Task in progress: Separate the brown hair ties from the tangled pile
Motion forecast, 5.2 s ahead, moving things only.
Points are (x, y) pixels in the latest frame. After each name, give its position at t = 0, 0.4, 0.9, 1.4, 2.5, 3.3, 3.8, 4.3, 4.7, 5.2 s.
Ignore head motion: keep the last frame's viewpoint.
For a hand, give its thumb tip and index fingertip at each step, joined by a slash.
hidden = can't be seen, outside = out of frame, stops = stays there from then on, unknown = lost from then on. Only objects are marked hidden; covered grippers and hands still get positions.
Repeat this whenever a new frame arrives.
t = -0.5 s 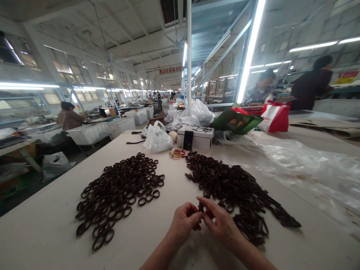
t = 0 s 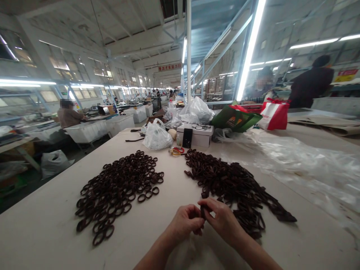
brown hair tie: (202, 212) (196, 212) (200, 210) (197, 206) hidden hidden hidden hidden hidden hidden
brown hair tie: hidden hidden hidden hidden (202, 196) (196, 205) (201, 209) (198, 207) (199, 210) (197, 206)
left hand: (203, 220)/(201, 218) (191, 211)/(191, 210) (197, 215)/(196, 213) (191, 208)/(191, 206) (190, 206)/(190, 197) (194, 203)/(193, 205) (202, 215)/(199, 210) (193, 210)/(193, 210) (198, 212)/(196, 212) (191, 207)/(192, 205)
right hand: (205, 210)/(198, 207) (204, 217)/(202, 218) (204, 214)/(204, 213) (204, 211)/(202, 209) (206, 200)/(205, 202) (204, 207)/(199, 206) (201, 206)/(197, 201) (205, 211)/(200, 212) (205, 213)/(204, 214) (204, 208)/(199, 205)

